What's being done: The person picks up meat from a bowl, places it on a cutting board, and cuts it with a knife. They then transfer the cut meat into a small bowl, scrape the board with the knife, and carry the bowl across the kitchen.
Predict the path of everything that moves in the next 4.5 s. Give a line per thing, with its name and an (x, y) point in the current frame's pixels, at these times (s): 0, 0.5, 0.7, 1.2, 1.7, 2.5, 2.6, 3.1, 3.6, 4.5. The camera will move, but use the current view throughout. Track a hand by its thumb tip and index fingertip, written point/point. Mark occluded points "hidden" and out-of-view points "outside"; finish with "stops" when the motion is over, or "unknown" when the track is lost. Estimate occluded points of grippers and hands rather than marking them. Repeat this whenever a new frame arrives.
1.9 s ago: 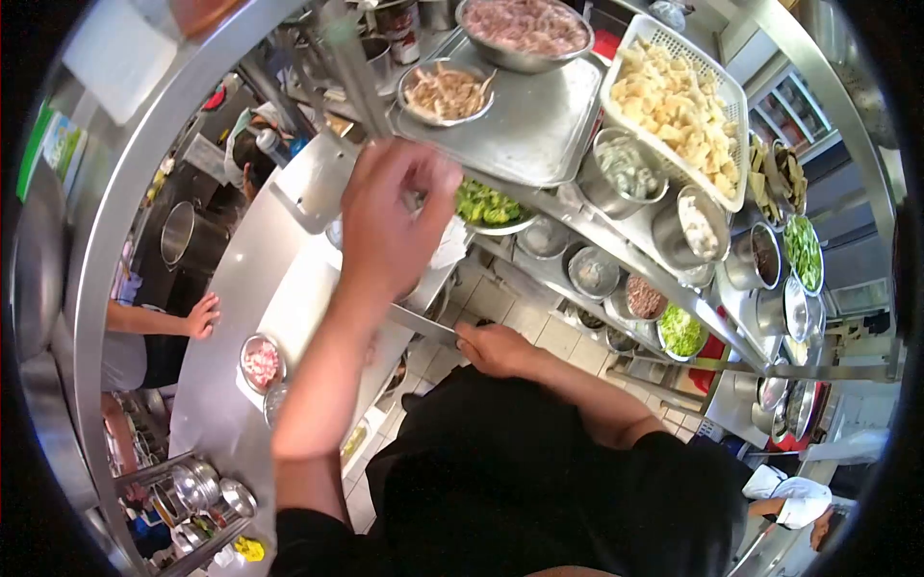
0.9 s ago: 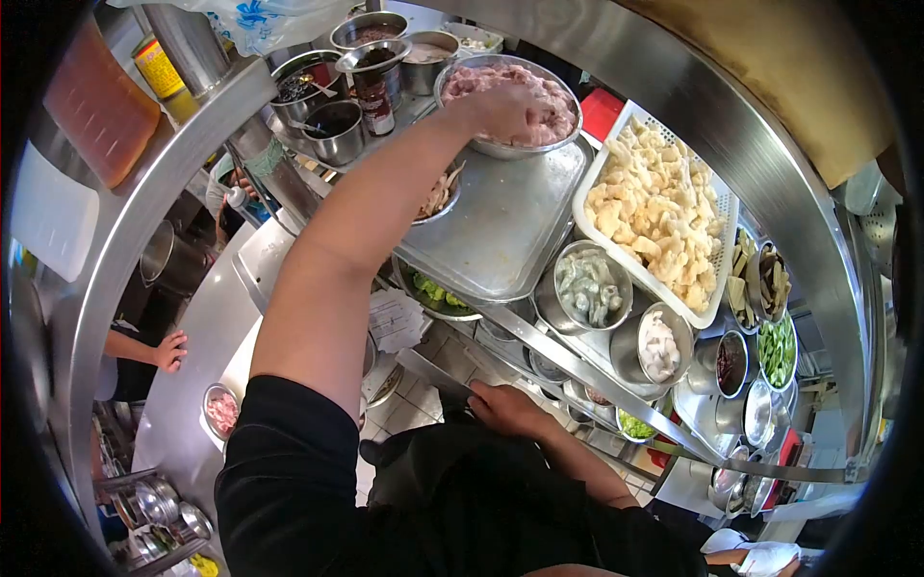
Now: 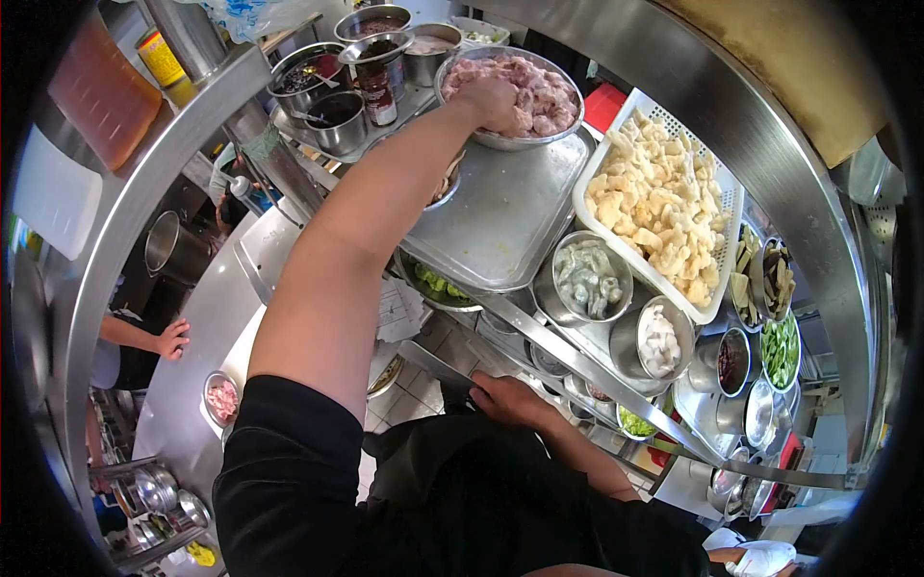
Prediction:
steel cleaver: (436, 366) (442, 363) (441, 362) (443, 366) (418, 393) (339, 432) (335, 429) (329, 402) (334, 412) (294, 399)
handful of raw meat chunks: hidden hidden hidden (507, 73) (293, 364) (241, 439) (247, 446) stops
bunch of chopped raw meat: (312, 408) (312, 408) (312, 408) (312, 408) (312, 408) (312, 408) (312, 408) (314, 403) (311, 406) (215, 410)
left hand: (510, 130)/(497, 109) (530, 114)/(525, 94) (530, 128)/(531, 109) (522, 75)/(511, 73) (289, 384)/(277, 361) (240, 451)/(230, 438) (245, 458)/(236, 445) (306, 417)/(295, 397) (316, 407)/(303, 393) (217, 425)/(211, 416)
right hand: (475, 390)/(477, 383) (479, 389)/(481, 380) (478, 389)/(480, 381) (479, 391)/(482, 384) (455, 408)/(462, 401) (369, 450)/(374, 441) (365, 448)/(370, 439) (361, 425)/(365, 417) (360, 430)/(364, 423) (324, 423)/(330, 416)

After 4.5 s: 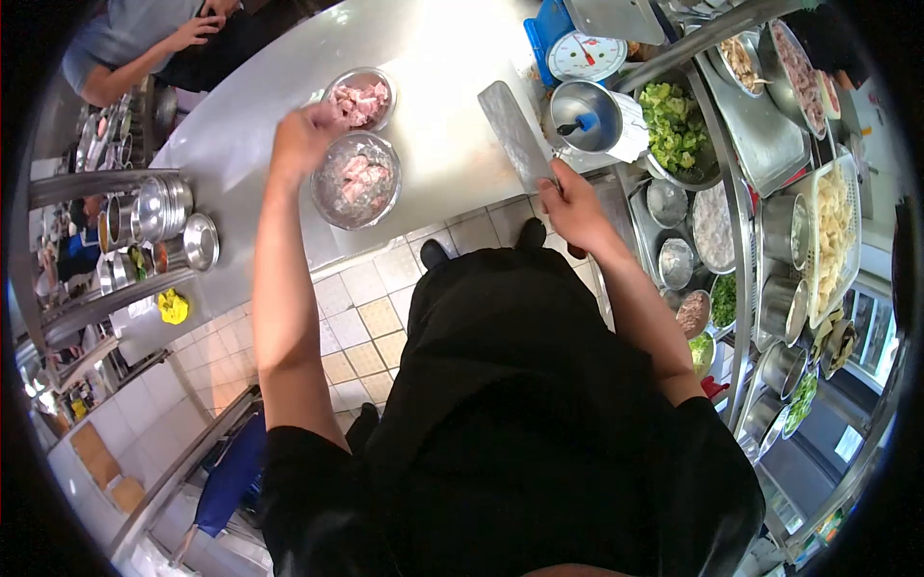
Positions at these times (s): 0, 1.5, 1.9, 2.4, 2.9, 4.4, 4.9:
steel cleaver: (515, 136) (517, 176) (511, 173) (521, 188) (535, 178) (494, 164) (516, 165)
left hand: (344, 123)/(337, 112) (493, 174)/(493, 161) (499, 174)/(494, 162) (497, 173)/(493, 162) (484, 170)/(483, 162) (490, 168)/(486, 162) (474, 177)/(471, 163)
right hand: (542, 181)/(546, 178) (553, 219)/(556, 212) (551, 218)/(550, 209) (559, 230)/(558, 221) (568, 224)/(570, 217) (536, 201)/(536, 194) (553, 209)/(555, 202)

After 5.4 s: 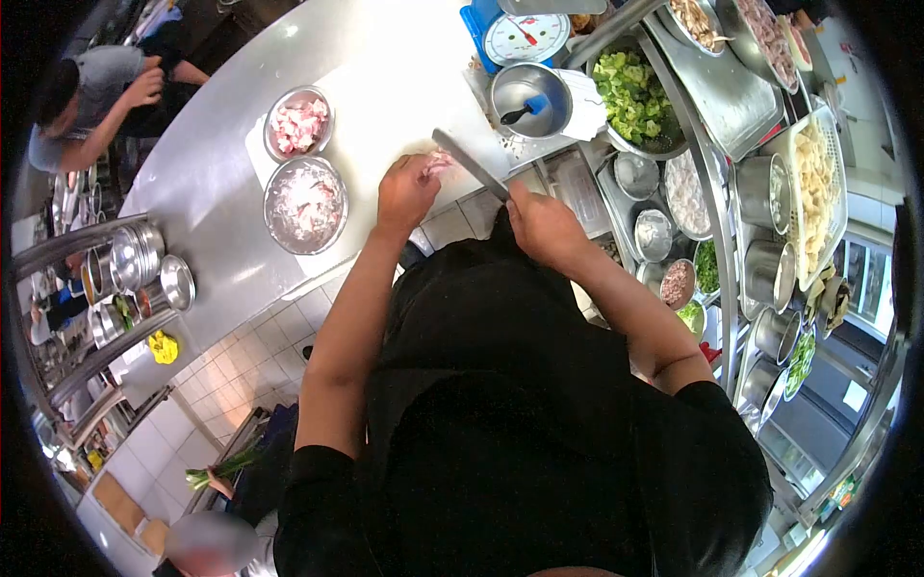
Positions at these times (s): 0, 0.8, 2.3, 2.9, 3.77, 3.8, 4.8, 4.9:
pink raw meat piece: (436, 164) (427, 177) (454, 147) (456, 153) (445, 157) (444, 157) (453, 155) (453, 155)
left hand: (434, 171)/(434, 159) (431, 179)/(425, 167) (447, 154)/(450, 144) (456, 158)/(456, 149) (443, 166)/(440, 162) (443, 166)/(440, 162) (388, 138)/(387, 128) (408, 148)/(406, 137)
right hand: (515, 202)/(521, 192) (509, 204)/(513, 198) (512, 195)/(516, 191) (505, 191)/(505, 183) (510, 208)/(510, 201) (509, 208)/(509, 200) (511, 201)/(512, 184) (512, 201)/(512, 183)

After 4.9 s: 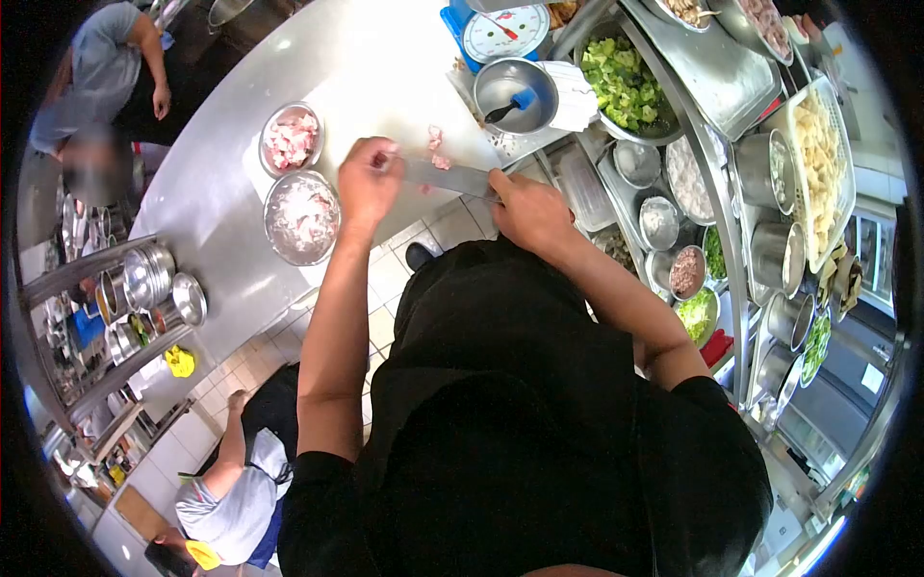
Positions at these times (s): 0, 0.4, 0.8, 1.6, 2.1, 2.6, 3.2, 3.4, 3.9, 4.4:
steel cleaver: (445, 176) (458, 199) (457, 148) (376, 150) (373, 130) (454, 161) (485, 173) (485, 174) (513, 190) (598, 183)
pink raw meat piece: (437, 156) (427, 160) (426, 165) (338, 146) (294, 134) hidden hidden hidden hidden hidden
handful of raw meat chunks: hidden hidden hidden hidden (299, 219) (307, 210) (286, 200) (288, 208) (450, 129) hidden
left hand: (394, 155)/(391, 144) (421, 154)/(414, 148) (420, 184)/(407, 155) (344, 147)/(332, 128) (278, 122)/(274, 106) (319, 206)/(311, 193) (284, 192)/(288, 177) (282, 197)/(285, 178) (427, 139)/(422, 111) (768, 2)/outside
right hand: (501, 199)/(500, 181) (514, 219)/(513, 204) (497, 180)/(500, 171) (413, 174)/(416, 166) (413, 154)/(422, 153) (490, 201)/(489, 188) (512, 212)/(515, 202) (513, 216)/(515, 206) (549, 232)/(554, 222) (625, 226)/(627, 222)

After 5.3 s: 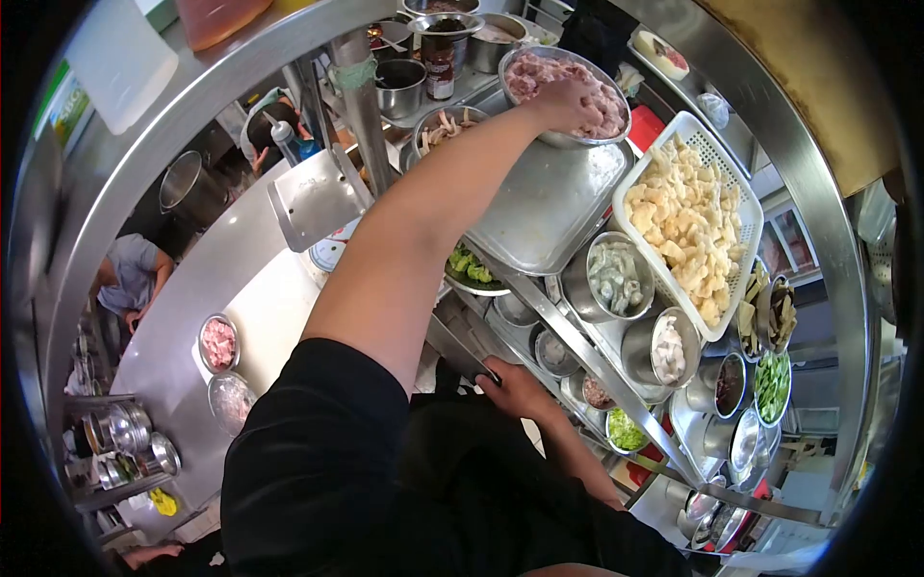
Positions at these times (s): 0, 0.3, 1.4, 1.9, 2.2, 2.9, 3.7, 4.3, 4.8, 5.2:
steel cleaver: (453, 348) (444, 350) (375, 374) (321, 373) (315, 372) (316, 369) (320, 355) (327, 375) (314, 370) (327, 386)
pink raw meat piece: hidden hidden (302, 362) (305, 367) (304, 369) (315, 367) (314, 371) (314, 372) (305, 380) (308, 380)
left hand: (596, 118)/(588, 108) (574, 69)/(569, 76) (299, 365)/(299, 363) (309, 372)/(303, 362) (307, 370)/(304, 363) (315, 368)/(311, 365) (316, 369)/(313, 364) (313, 374)/(312, 371) (305, 383)/(300, 370) (309, 386)/(304, 377)
right hand: (479, 376)/(486, 371) (473, 380)/(480, 374) (414, 393)/(418, 385) (354, 392)/(359, 387) (349, 391)/(353, 384) (360, 391)/(357, 382) (360, 381)/(357, 371) (366, 398)/(361, 389) (356, 393)/(353, 382) (367, 402)/(363, 394)

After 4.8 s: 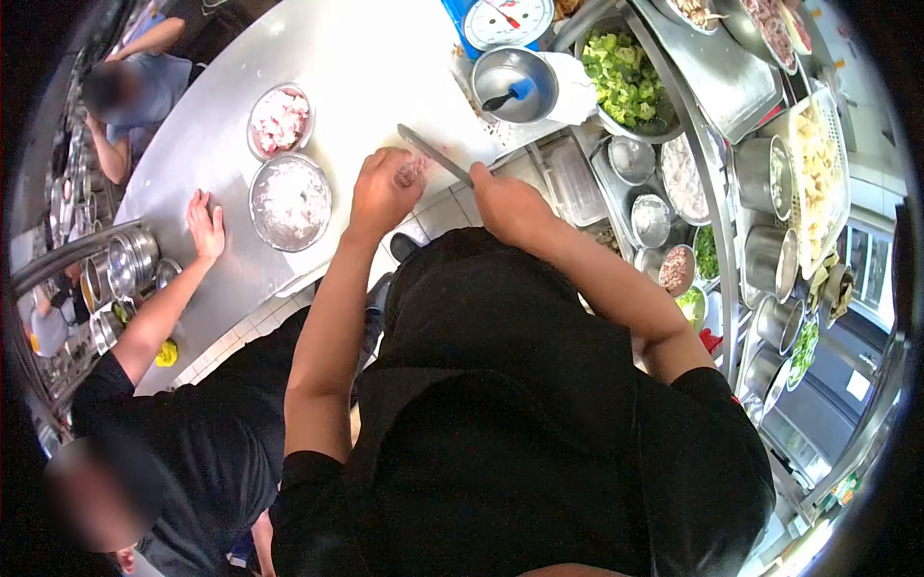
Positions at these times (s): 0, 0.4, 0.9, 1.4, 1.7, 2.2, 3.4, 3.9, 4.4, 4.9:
steel cleaver: (435, 154) (439, 181) (439, 175) (433, 170) (434, 152) (432, 171) (422, 165) (432, 151) (439, 153) (448, 187)
pink raw meat piece: (414, 167) (412, 170) (402, 173) (404, 171) (393, 177) (406, 168) (411, 176) (407, 161) (417, 167) (418, 171)
left hand: (413, 172)/(411, 153) (411, 178)/(407, 166) (404, 176)/(403, 165) (407, 172)/(402, 162) (404, 178)/(397, 167) (409, 173)/(405, 158) (414, 175)/(411, 175) (398, 170)/(402, 156) (411, 181)/(414, 166) (416, 180)/(414, 176)
right hand: (490, 193)/(487, 179) (492, 209)/(487, 199) (490, 206)/(486, 194) (484, 205)/(478, 190) (484, 190)/(479, 177) (484, 206)/(483, 194) (470, 202)/(465, 193) (476, 189)/(481, 178) (492, 195)/(492, 183) (494, 218)/(495, 209)

